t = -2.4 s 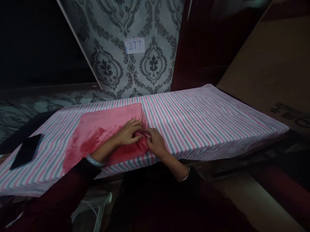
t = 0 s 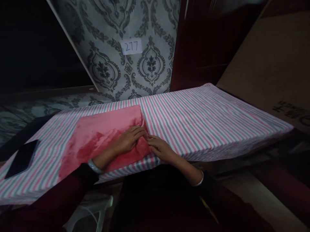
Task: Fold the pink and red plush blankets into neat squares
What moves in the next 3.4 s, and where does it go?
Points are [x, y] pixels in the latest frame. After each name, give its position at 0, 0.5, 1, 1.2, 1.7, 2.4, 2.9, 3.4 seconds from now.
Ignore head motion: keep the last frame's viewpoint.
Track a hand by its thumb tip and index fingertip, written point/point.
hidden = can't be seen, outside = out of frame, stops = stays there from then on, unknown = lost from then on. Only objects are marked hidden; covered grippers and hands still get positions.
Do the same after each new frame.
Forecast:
left hand: [136, 139]/[147, 134] [140, 138]/[147, 137] [138, 140]/[144, 136] [137, 139]/[143, 136] [136, 140]/[145, 134] [118, 133]/[117, 122] [105, 139]/[101, 128] unknown
right hand: [149, 146]/[141, 147] [153, 148]/[146, 142] [149, 133]/[148, 132] [145, 131]/[144, 127] [144, 130]/[140, 125] [122, 139]/[119, 125] [131, 143]/[132, 130] [141, 125]/[141, 117]

